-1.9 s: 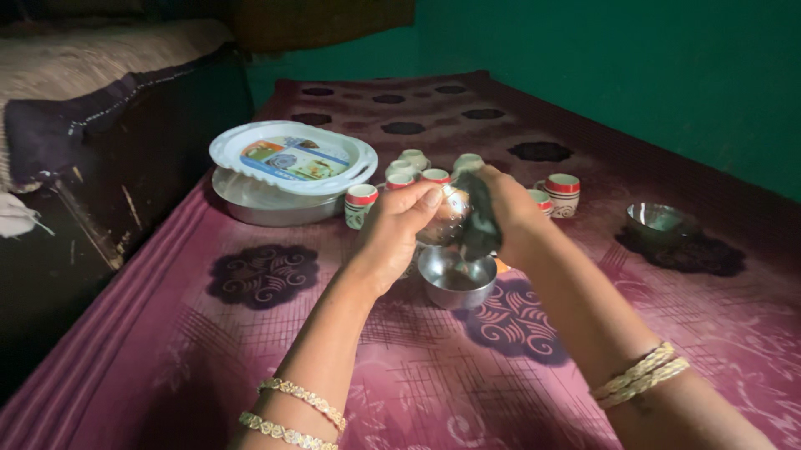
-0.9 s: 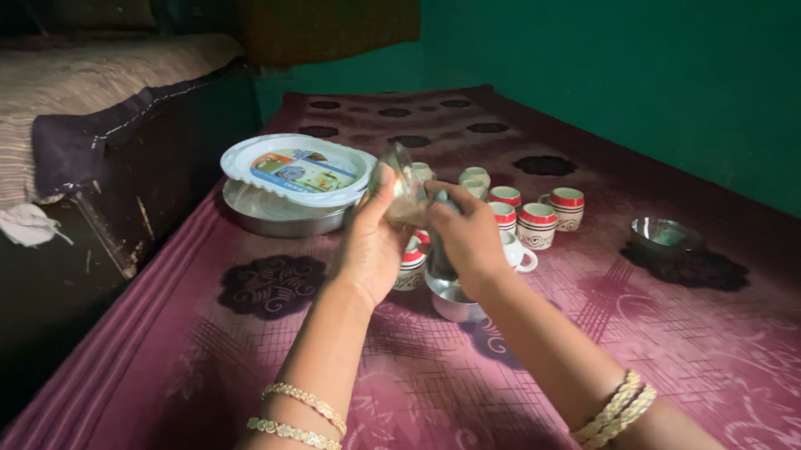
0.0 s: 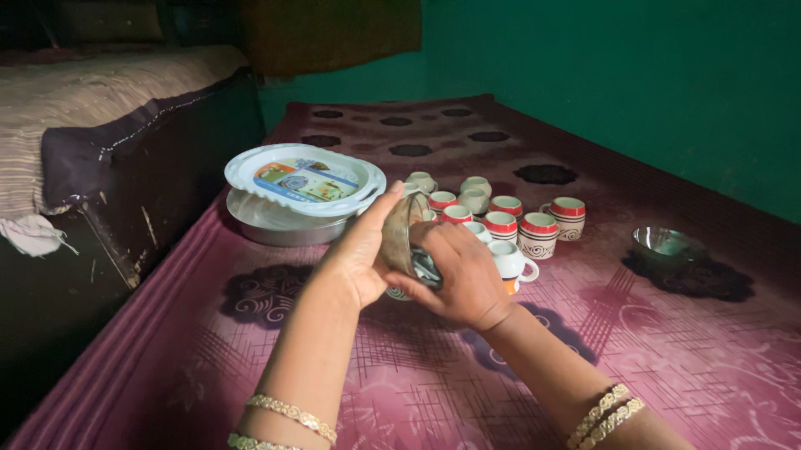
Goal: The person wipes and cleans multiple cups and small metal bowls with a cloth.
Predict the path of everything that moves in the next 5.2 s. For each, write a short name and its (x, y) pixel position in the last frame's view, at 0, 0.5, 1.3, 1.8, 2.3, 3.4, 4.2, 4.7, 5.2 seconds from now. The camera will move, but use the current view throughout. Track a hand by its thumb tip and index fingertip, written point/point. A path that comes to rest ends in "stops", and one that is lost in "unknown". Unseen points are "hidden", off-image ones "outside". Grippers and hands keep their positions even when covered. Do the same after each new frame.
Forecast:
small clear glass bowl: (408, 233) (403, 211) (385, 202) (370, 224) (407, 265) (410, 236) (408, 251) (384, 227) (449, 226)
grey-green cloth: (425, 262) (421, 246) (418, 250) (441, 222) (435, 221) (437, 215) (432, 231) (434, 272) (498, 256)
left hand: (400, 182)/(421, 199) (392, 188)/(398, 180) (404, 195)/(398, 176) (335, 172)/(378, 196) (429, 210)/(430, 233) (396, 222)/(410, 199) (406, 238)/(420, 221) (368, 223)/(372, 188) (417, 224)/(426, 208)
right hand: (391, 285)/(410, 234) (386, 256)/(388, 220) (389, 267)/(385, 234) (415, 225)/(422, 205) (439, 238)/(434, 200) (418, 225)/(443, 206) (422, 243)/(439, 211) (405, 245)/(421, 251) (477, 236)/(492, 234)

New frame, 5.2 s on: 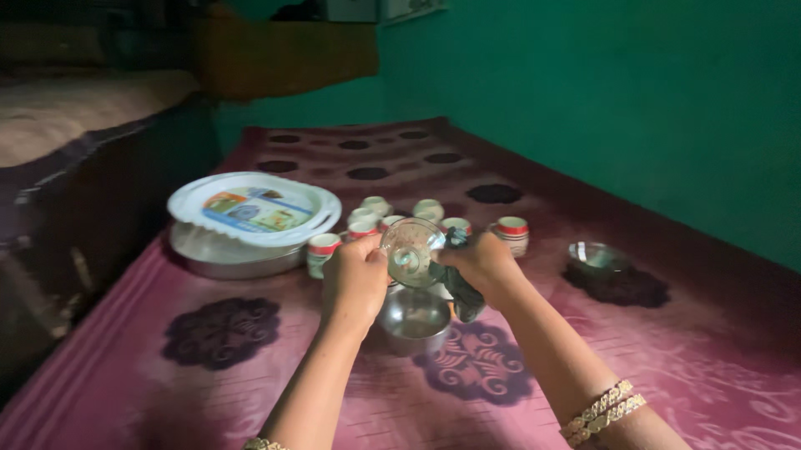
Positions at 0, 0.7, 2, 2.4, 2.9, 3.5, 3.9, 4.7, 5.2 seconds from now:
small clear glass bowl: (412, 251) (418, 237) (393, 238) (424, 230) (617, 257) stops
grey-green cloth: (459, 278) (466, 253) (426, 248) (451, 229) (518, 231) (451, 228) (435, 222) (438, 279) (428, 281)
left hand: (378, 252)/(387, 236) (393, 262)/(386, 217) (370, 219)/(384, 221) (413, 240)/(404, 212) (432, 267)/(421, 232) (425, 231)/(419, 224) (432, 259)/(410, 236) (393, 232)/(395, 230) (373, 228)/(378, 225)
right hand: (439, 259)/(453, 256) (447, 233)/(450, 236) (414, 245)/(414, 232) (446, 227)/(442, 211) (527, 246)/(523, 238) (463, 182)/(438, 178) (467, 164)/(431, 179) (460, 203)/(433, 214) (451, 274)/(453, 242)

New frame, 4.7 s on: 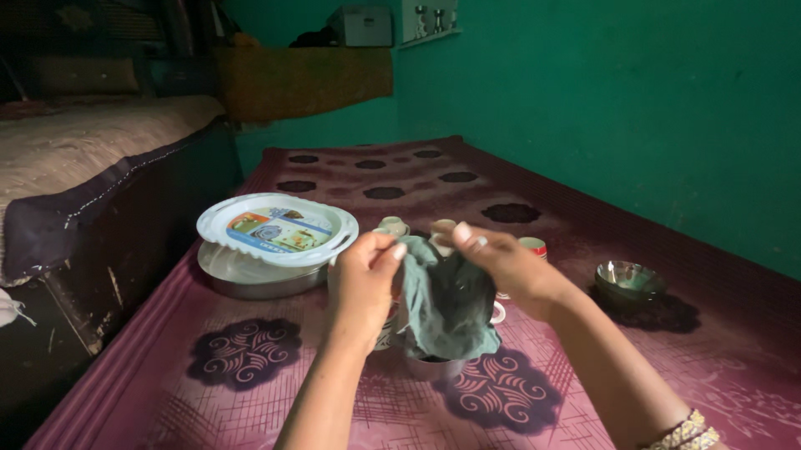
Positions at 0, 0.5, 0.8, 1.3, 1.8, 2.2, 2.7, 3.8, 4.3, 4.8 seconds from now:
small steel bowl: (433, 363) (433, 363) (433, 363) (433, 363) (433, 363) (433, 363) (426, 347) (412, 300) (418, 305) (387, 315)
grey-green cloth: (446, 300) (436, 302) (502, 278) (485, 282) (446, 309) (458, 308) (432, 321) (406, 285) (411, 287) (391, 282)
left hand: (401, 252)/(402, 249) (380, 247)/(385, 245) (387, 272)/(393, 266) (460, 324)/(459, 298) (424, 259)/(424, 257) (383, 257)/(386, 249) (373, 263)/(383, 256) (370, 242)/(428, 260) (381, 245)/(429, 253) (343, 253)/(392, 260)
right hand: (468, 223)/(440, 233) (459, 295)/(461, 262) (524, 198)/(509, 204) (491, 199)/(489, 214) (448, 267)/(452, 223) (461, 273)/(451, 242) (440, 370)/(423, 337) (398, 295)/(387, 251) (418, 286)/(400, 238) (376, 338)/(366, 274)

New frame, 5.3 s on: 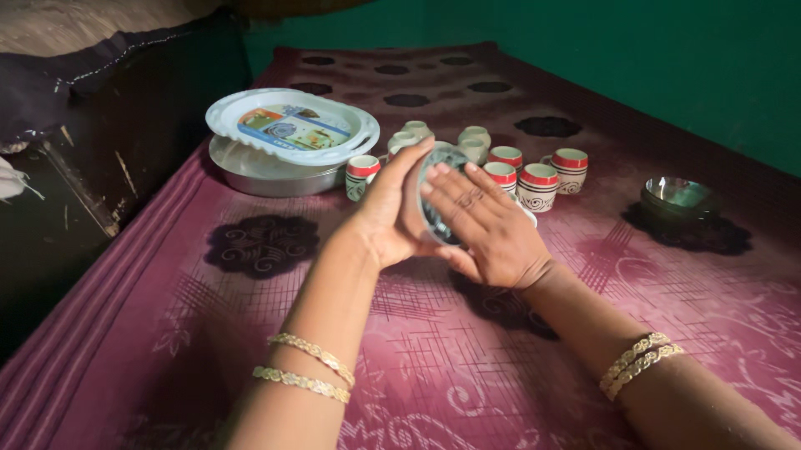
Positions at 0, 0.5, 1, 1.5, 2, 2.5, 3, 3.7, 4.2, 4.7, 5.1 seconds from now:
small steel bowl: (437, 195) (431, 167) (358, 142) (336, 176) (349, 154) (370, 170) (386, 169) (365, 166) (377, 175) (376, 155) (338, 150)
grey-green cloth: (446, 188) (454, 179) (385, 133) (383, 160) (381, 186) (391, 149) (388, 152) (384, 156) (388, 195) (400, 174) (425, 127)
left hand: (425, 135)/(456, 162) (434, 126)/(438, 121) (354, 71)/(405, 110) (346, 135)/(360, 140) (366, 136)/(362, 107) (366, 119)/(398, 133) (391, 148)/(385, 139) (347, 126)/(379, 142) (379, 124)/(390, 133) (351, 137)/(370, 114) (342, 121)/(326, 113)
right hand: (435, 254)/(427, 192) (469, 126)/(439, 179) (366, 214)/(356, 149) (358, 235)/(344, 178) (358, 174)/(339, 139) (368, 242)/(365, 169) (416, 146)/(387, 159) (340, 227)/(358, 157) (346, 227)/(378, 163) (386, 135)/(375, 129) (456, 74)/(427, 98)

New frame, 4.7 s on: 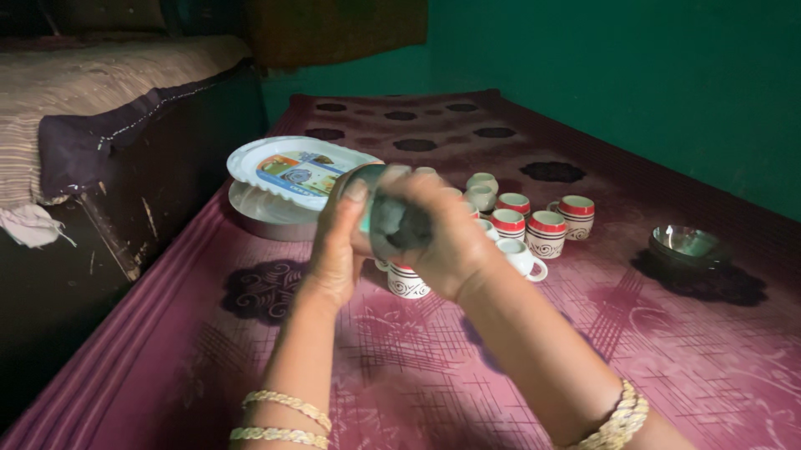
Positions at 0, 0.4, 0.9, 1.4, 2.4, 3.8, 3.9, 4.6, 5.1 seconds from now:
small steel bowl: (379, 212) (344, 204) (362, 225) (394, 203) (395, 196) (395, 220) (393, 219) (399, 210) (398, 197)
grey-green cloth: (402, 224) (425, 180) (386, 233) (425, 193) (425, 193) (417, 216) (413, 219) (435, 200) (430, 192)
left hand: (355, 190)/(373, 167) (347, 174)/(332, 165) (352, 170)/(373, 184) (402, 178)/(387, 180) (404, 178)/(382, 158) (376, 183)/(400, 186) (367, 183)/(401, 190) (401, 184)/(384, 176) (404, 176)/(387, 161)
right hand: (388, 189)/(378, 181) (454, 133)/(427, 153) (411, 191)/(396, 204) (420, 197)/(435, 182) (420, 177)/(430, 154) (422, 202)/(433, 164) (411, 212)/(419, 168) (436, 193)/(446, 161) (421, 182)/(429, 153)

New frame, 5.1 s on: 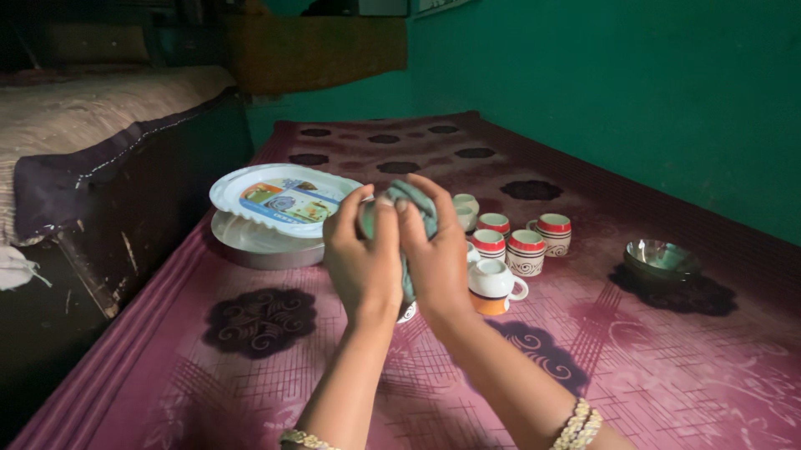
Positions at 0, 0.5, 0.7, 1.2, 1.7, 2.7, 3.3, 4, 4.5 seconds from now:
small steel bowl: (379, 225) (410, 246) (407, 247) (374, 238) (427, 255) (427, 251) (414, 251) (370, 246) (414, 260)
grey-green cloth: (411, 219) (454, 255) (462, 239) (394, 230) (434, 222) (443, 292) (431, 294) (375, 232) (446, 302)
left hand: (384, 205)/(368, 190) (360, 210)/(384, 214) (363, 212)/(375, 213) (346, 205)/(365, 229) (414, 210)/(421, 234) (419, 208)/(420, 247) (378, 209)/(383, 232) (322, 203)/(371, 228) (398, 207)/(402, 260)
right hand: (401, 210)/(408, 182) (445, 190)/(421, 198) (468, 196)/(466, 193) (405, 209)/(413, 186) (447, 189)/(441, 175) (437, 196)/(430, 212) (445, 223)/(418, 232) (381, 265)/(372, 233) (443, 210)/(433, 227)

